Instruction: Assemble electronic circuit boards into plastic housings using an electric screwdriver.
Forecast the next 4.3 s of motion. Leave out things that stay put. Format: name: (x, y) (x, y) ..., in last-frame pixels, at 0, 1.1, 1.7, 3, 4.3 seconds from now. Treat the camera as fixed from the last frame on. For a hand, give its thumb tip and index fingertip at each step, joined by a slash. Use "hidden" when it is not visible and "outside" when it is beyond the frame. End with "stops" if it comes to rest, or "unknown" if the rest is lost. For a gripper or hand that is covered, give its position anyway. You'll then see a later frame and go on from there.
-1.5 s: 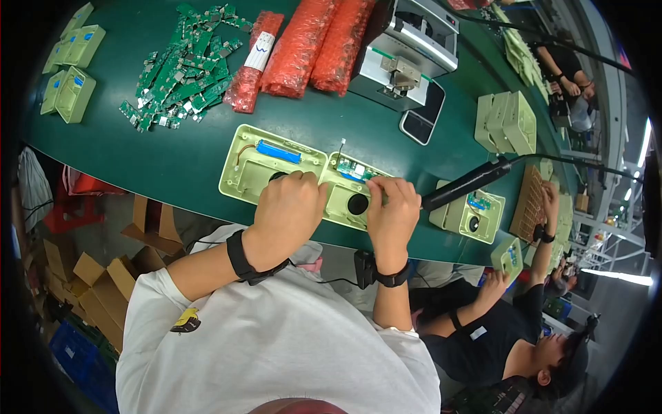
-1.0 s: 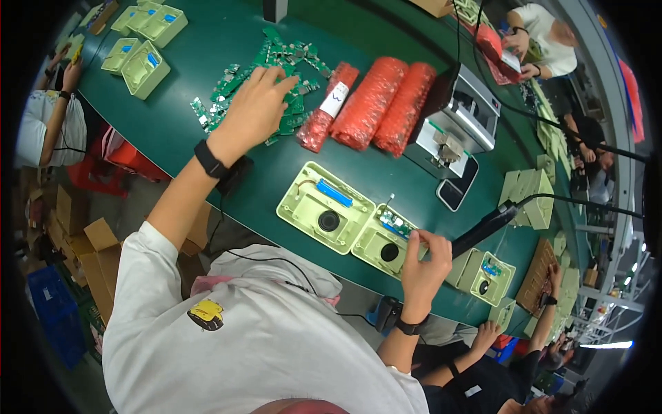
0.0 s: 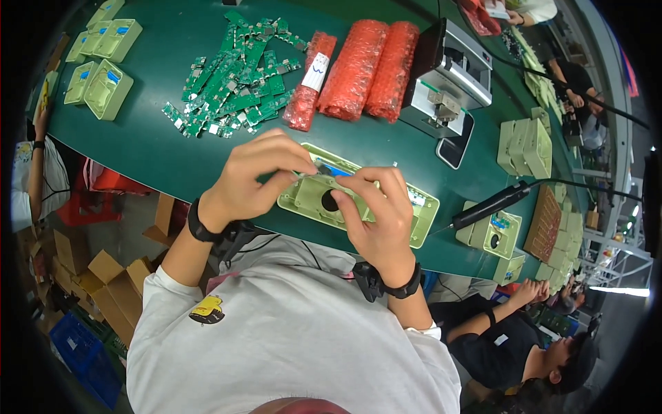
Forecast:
black electric screwdriver: (491, 205) (491, 205) (491, 205) (547, 207) (493, 183)
pale green plastic housing: (319, 188) (319, 188) (322, 188) (353, 187) (378, 181)
green circuit board: (319, 177) (334, 182) (337, 165) (368, 167) (391, 162)
left hand: (302, 187)/(308, 177) (303, 181)/(328, 159) (299, 181)/(316, 160) (333, 209)/(344, 164) (361, 194)/(370, 159)
right hand: (332, 199)/(340, 183) (347, 200)/(352, 194) (343, 184)/(346, 183) (565, 202)/(559, 188) (454, 157)/(466, 156)

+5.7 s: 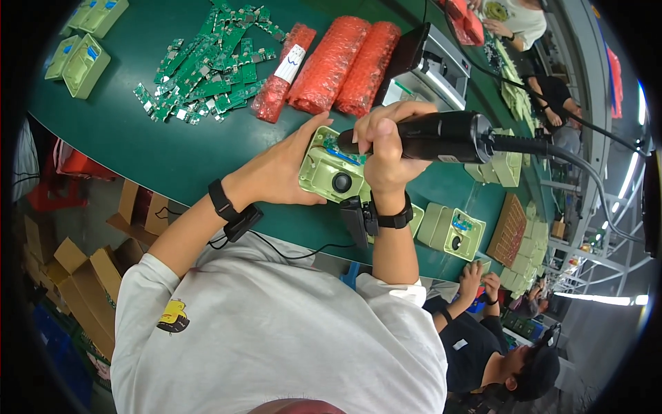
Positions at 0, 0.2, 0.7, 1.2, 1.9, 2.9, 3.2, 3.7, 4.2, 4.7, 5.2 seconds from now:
black electric screwdriver: (419, 137) (434, 141) (501, 141) (472, 232) (501, 210) (463, 199) (462, 202) (442, 166) (463, 201) stops
pale green plastic housing: (335, 169) (337, 169) (329, 170) (329, 170) (329, 170) (329, 170) (329, 170) (360, 199) (349, 184) (416, 216) (474, 234)
pale green plastic housing: (405, 218) (405, 218) (405, 218) (404, 225) (383, 221) (358, 196) (355, 196) (355, 196) (342, 194) (391, 237) (461, 252)
stack of pale green housings: (457, 233) (457, 233) (457, 233) (457, 233) (457, 233) (457, 233) (457, 233) (457, 233) (497, 259) (475, 247) (496, 218)
green circuit board: (341, 148) (345, 148) (344, 155) (344, 155) (344, 155) (344, 155) (344, 155) (372, 179) (362, 169) (435, 200) (480, 224)
green circuit board: (396, 200) (396, 200) (396, 200) (404, 204) (386, 200) (361, 174) (357, 174) hidden hidden hidden hidden
left hand: (321, 201)/(327, 113) (316, 202)/(324, 117) (362, 234)/(381, 191) (357, 232)/(379, 181) (343, 235)/(362, 178) (324, 222)/(336, 158) (310, 216)/(324, 146) (317, 214)/(342, 163) (308, 211)/(315, 171) (361, 232)/(383, 196) (448, 250)/(458, 217)
right hand: (375, 115)/(393, 114) (401, 114)/(414, 113) (488, 116)/(492, 118) (450, 213)/(461, 208) (497, 185)/(503, 185) (441, 177)/(452, 175) (441, 178)/(450, 177) (424, 154)/(433, 151) (435, 224)/(470, 223) (421, 225)/(453, 227) (469, 224)/(496, 225)

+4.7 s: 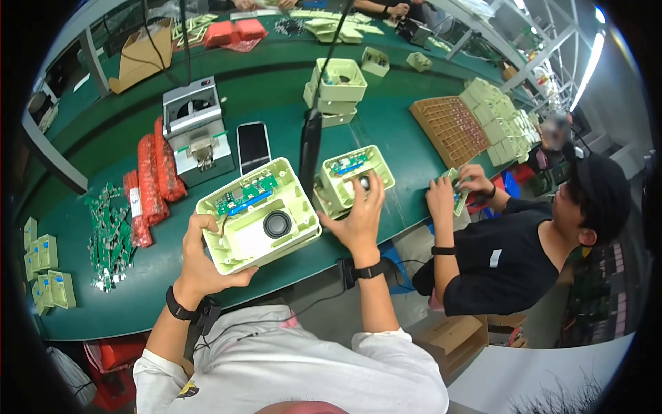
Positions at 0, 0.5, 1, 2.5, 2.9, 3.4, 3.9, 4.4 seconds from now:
pale green plastic housing: (259, 215) (371, 163) (367, 168) stops
pale green plastic housing: (271, 246) (382, 189) (349, 184) stops
stack of pale green housings: (354, 178) (396, 126) stops
pale green plastic housing: hidden hidden hidden hidden (104, 327) (168, 280) (178, 276) (180, 278)
pale green plastic housing: hidden hidden (55, 298) (69, 306) (144, 313) (221, 275) (220, 251) (220, 251)
green circuit board: (245, 193) (361, 152) hidden hidden hidden hidden hidden hidden
green circuit board: hidden hidden hidden (102, 228) (111, 183) (232, 214) (230, 235) (224, 235)
left hand: (249, 263)/(214, 229) (368, 200)/(345, 167) (292, 202)/(281, 175) (59, 324)/(59, 329) (137, 331)/(136, 339) (211, 292)/(208, 298) (217, 271)/(209, 267) (225, 270)/(222, 261)
right hand: (327, 205)/(352, 178) (397, 155)/(418, 129) (388, 174)/(401, 150) (121, 214)/(124, 214) (126, 177)/(128, 171) (254, 216)/(255, 210) (261, 230)/(259, 225) (253, 236)/(252, 231)

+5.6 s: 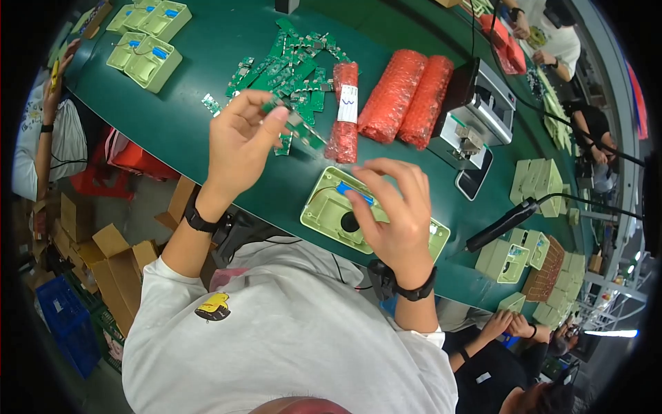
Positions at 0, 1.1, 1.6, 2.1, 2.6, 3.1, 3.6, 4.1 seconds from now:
black electric screwdriver: (502, 225) (502, 225) (502, 225) (502, 225) (505, 226) (558, 173) (515, 211) (496, 213)
pale green plastic housing: (343, 210) (342, 209) (341, 207) (343, 206) (361, 214) (400, 208) stops
green circuit board: (295, 124) (355, 184) (349, 181) (353, 181) (378, 191) (420, 194) (417, 189) (416, 187)
left hand: (284, 113)/(282, 105) (319, 202)/(331, 189) (319, 202)/(333, 188) (318, 204)/(335, 186) (340, 244)/(367, 199) (378, 235)/(405, 192) (373, 227)/(393, 187) (374, 228)/(391, 188)
right hand: (354, 192)/(358, 172) (360, 204)/(360, 203) (359, 204)/(361, 201) (360, 203)/(365, 200) (497, 215)/(510, 224) (561, 145)/(552, 145) (496, 201)/(496, 189) (467, 201)/(472, 189)

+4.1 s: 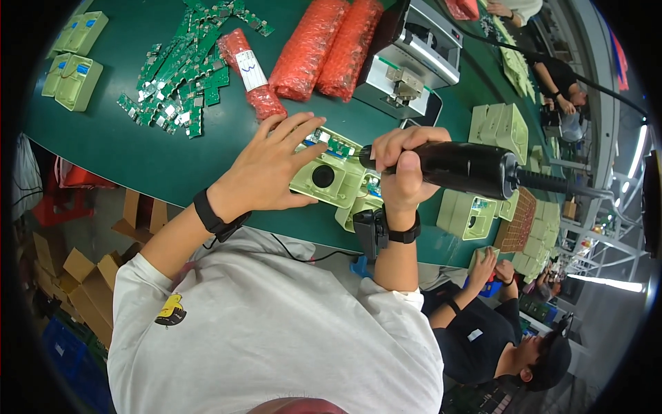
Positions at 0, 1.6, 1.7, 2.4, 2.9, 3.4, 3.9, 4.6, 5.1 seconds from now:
black electric screwdriver: (443, 166) (375, 104) (376, 107) (508, 112) (511, 109) (479, 186) (468, 184) (502, 188) (488, 208)
pale green plastic housing: (328, 167) (314, 160) stops
pale green plastic housing: (362, 205) (362, 205) (362, 205) (382, 213) (380, 194) (379, 192) (377, 191) (384, 193) (384, 194)
green circuit board: (372, 185) hidden hidden (391, 193) (381, 171) (379, 169) (378, 167) (386, 172) (383, 172)
green circuit board: (334, 145) (313, 134) (313, 135) (324, 137) stops
left hand: (310, 197)/(321, 149) (306, 189)/(319, 119) (306, 189)/(319, 120) (351, 226)/(379, 170) (349, 214)/(375, 159) (352, 208)/(374, 152) (351, 210)/(374, 153) (348, 214)/(372, 152) (342, 213)/(371, 152)
right hand: (400, 154)/(409, 139) (333, 117)/(352, 100) (331, 116)/(350, 101) (491, 76)/(492, 77) (475, 74)/(472, 79) (432, 160)/(437, 154) (433, 164)/(436, 155) (485, 165)/(480, 155) (469, 191)/(468, 184)

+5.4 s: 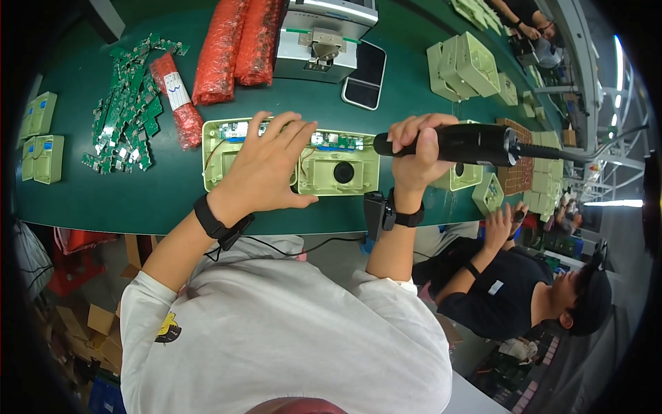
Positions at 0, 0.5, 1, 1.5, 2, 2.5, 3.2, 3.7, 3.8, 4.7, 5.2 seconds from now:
black electric screwdriver: (449, 144) (488, 198) (500, 316) (488, 327) (472, 240) (428, 134) (417, 150) stops
pale green plastic housing: (238, 155) (250, 164) (389, 150) (466, 124) (472, 139) (478, 159) stops
pale green plastic housing: (338, 164) (347, 170) (482, 173) (506, 157) hidden hidden (498, 148) stops
small labelled red bubble-wrap bundle: (176, 98) (176, 98) (176, 98) (176, 98) (176, 98) (176, 98) (176, 98) (176, 98) (175, 97) (170, 84) (158, 71)
green circuit board: (337, 141) (336, 141) (460, 136) hidden hidden hidden hidden hidden hidden hidden hidden
green circuit board: (237, 129) (248, 144) (407, 145) (482, 126) hidden hidden hidden hidden hidden hidden hidden
green circuit board: hidden hidden hidden hidden hidden hidden hidden hidden (145, 80) (335, 163) (249, 146)
pale green plastic housing: hidden hidden hidden hidden hidden (56, 156) (59, 151) (97, 242) (140, 263) (313, 226) (313, 226)
pale green plastic housing: hidden hidden hidden hidden hidden hidden (45, 111) (48, 190) (82, 198) (241, 161) (241, 161)
pale green plastic housing: hidden hidden hidden hidden hidden hidden hidden (42, 252) (75, 267) (232, 229) (232, 229)
left hand: (306, 195)/(317, 126) (305, 194)/(310, 153) (431, 182)/(433, 140) (489, 160)/(490, 133) (499, 170)/(500, 149) (39, 148)/(37, 137) (41, 146)/(42, 132) (59, 232)/(57, 215) (92, 247)/(91, 227) (211, 146)/(218, 112) (179, 121)/(192, 99)
right hand: (423, 129)/(425, 122) (469, 179)/(462, 165) (502, 327)/(501, 302) (482, 325)/(479, 307) (479, 218)/(471, 210) (414, 122)/(436, 119) (159, 149)/(155, 114) (154, 101)/(153, 90) (151, 88)/(153, 74) (352, 170)/(350, 160) (279, 159)/(278, 156)

